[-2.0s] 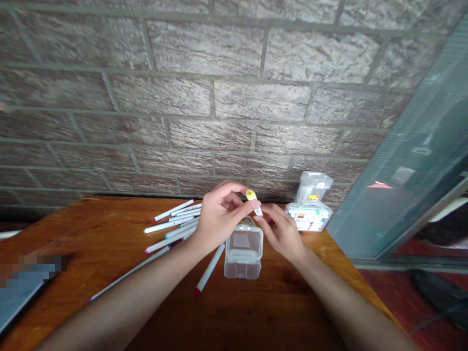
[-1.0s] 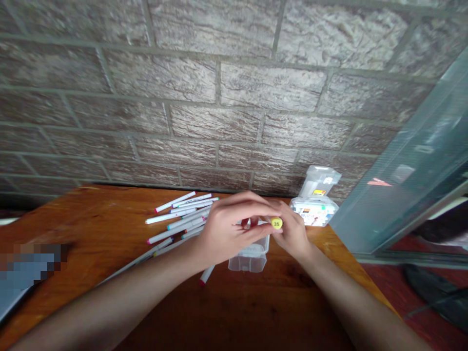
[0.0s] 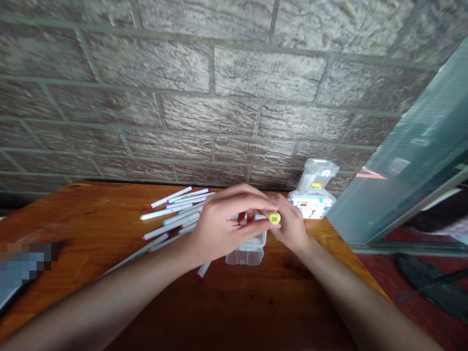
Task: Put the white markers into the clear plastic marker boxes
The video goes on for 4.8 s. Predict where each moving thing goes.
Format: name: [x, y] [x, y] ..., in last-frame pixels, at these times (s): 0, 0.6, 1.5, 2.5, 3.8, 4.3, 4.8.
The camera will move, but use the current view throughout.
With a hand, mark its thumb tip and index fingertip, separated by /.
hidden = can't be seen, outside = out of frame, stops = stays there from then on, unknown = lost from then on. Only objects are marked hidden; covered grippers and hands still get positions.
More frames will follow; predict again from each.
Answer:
white marker with yellow ends: [273, 216] [271, 214] [258, 177] [243, 178] [238, 184] stops
left hand: [277, 223]/[279, 212] [276, 222]/[278, 208] [231, 178]/[235, 172] [236, 178]/[238, 175] stops
right hand: [264, 211]/[257, 200] [265, 212]/[258, 198] [272, 184]/[274, 176] [233, 186]/[245, 178] [235, 192]/[229, 174] [232, 193]/[229, 178] [233, 191]/[231, 178]

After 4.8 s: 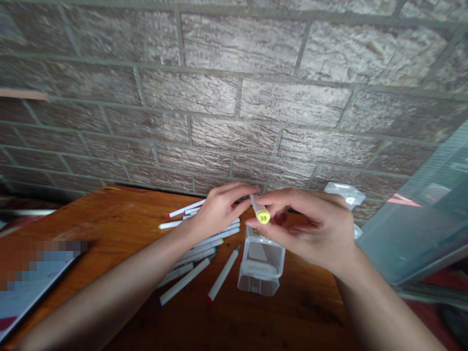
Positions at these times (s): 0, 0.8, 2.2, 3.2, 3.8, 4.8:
white marker with yellow ends: [259, 208] [259, 206] [266, 188] [305, 253] [318, 272] [269, 272]
left hand: [254, 201]/[258, 200] [254, 201]/[259, 198] [247, 194]/[248, 190] [258, 248]/[262, 238] [255, 261]/[263, 248] [251, 248]/[261, 244]
right hand: [255, 219]/[255, 208] [256, 217]/[257, 210] [289, 194]/[281, 186] [363, 289]/[345, 275] [374, 310]/[359, 295] [284, 296]/[277, 287]

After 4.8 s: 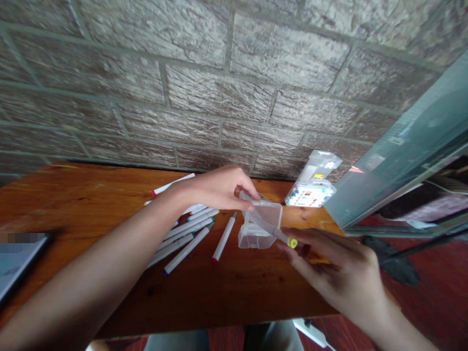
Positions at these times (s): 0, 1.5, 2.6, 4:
white marker with yellow ends: [271, 229] [249, 221] [243, 215] [246, 222]
left hand: [254, 211]/[262, 206] [252, 209]/[260, 210] [239, 178]/[235, 183] [237, 207]/[249, 195]
right hand: [290, 244]/[284, 238] [254, 232]/[248, 222] [279, 183]/[273, 193] [247, 234]/[246, 219]

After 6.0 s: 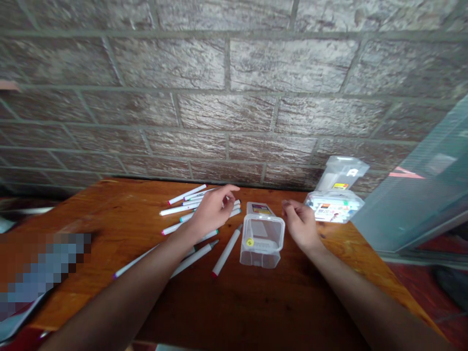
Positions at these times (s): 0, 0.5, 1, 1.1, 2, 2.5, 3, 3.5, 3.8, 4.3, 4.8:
white marker with green ends: [190, 244] [190, 244] [190, 244] [190, 244] [189, 245] [204, 210] [279, 189] [283, 217] [272, 207] [267, 206] [263, 208]
left hand: [230, 200]/[239, 192] [227, 197]/[228, 200] [210, 227]/[214, 229] [210, 227]/[215, 228] [204, 239]/[203, 241] [222, 197]/[213, 204] [280, 192]/[283, 188] [264, 219]/[264, 207] [243, 201]/[248, 198] [237, 210]/[239, 200] [238, 208]/[239, 199]
right hand: [283, 201]/[286, 218] [283, 201]/[285, 216] [282, 200]/[287, 215] [283, 200]/[288, 216] [281, 200]/[286, 217] [281, 201]/[285, 217] [323, 195]/[303, 193] [307, 215]/[303, 208] [299, 207]/[298, 203] [291, 212]/[295, 202] [298, 205]/[294, 217]

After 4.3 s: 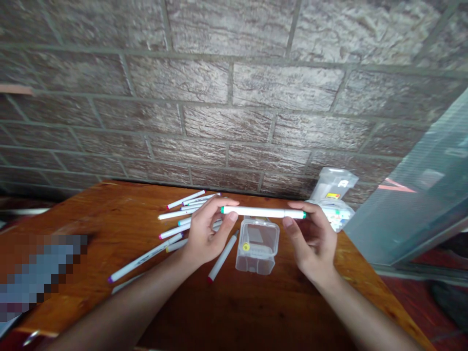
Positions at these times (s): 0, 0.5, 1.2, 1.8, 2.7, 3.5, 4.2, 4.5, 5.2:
left hand: [236, 215]/[237, 206] [236, 213]/[237, 205] [234, 210]/[235, 203] [237, 208]/[238, 203] [240, 211]/[238, 208] [237, 205]/[238, 205] [246, 216]/[241, 207] [246, 215]/[242, 209] [244, 211]/[243, 209]
right hand: [286, 219]/[289, 209] [292, 212]/[289, 223] [279, 214]/[283, 208] [286, 210]/[284, 202] [276, 216]/[283, 210] [279, 217]/[279, 208] [279, 215]/[280, 208] stops

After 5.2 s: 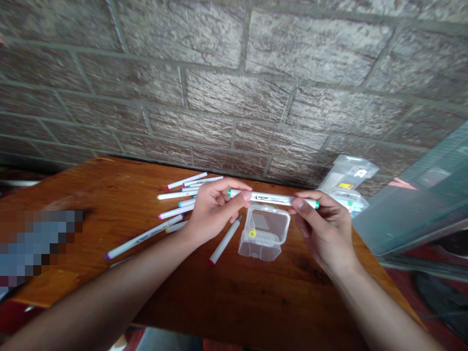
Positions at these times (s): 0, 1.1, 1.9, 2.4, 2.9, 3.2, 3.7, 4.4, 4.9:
white marker with green ends: [273, 199] [270, 187] [270, 186] [270, 187] [273, 192] [275, 195] stops
left hand: [253, 194]/[251, 193] [243, 179]/[247, 175] [239, 176]/[245, 175] [238, 178]/[245, 176] [250, 187]/[249, 184] [252, 192]/[250, 189] [255, 194]/[251, 189] stops
right hand: [294, 199]/[295, 196] [307, 189]/[298, 185] [311, 188]/[299, 186] [310, 187]/[299, 188] [298, 194]/[302, 194] [295, 198]/[303, 197] [295, 198]/[297, 192] [295, 200]/[296, 193] [291, 201]/[294, 196]

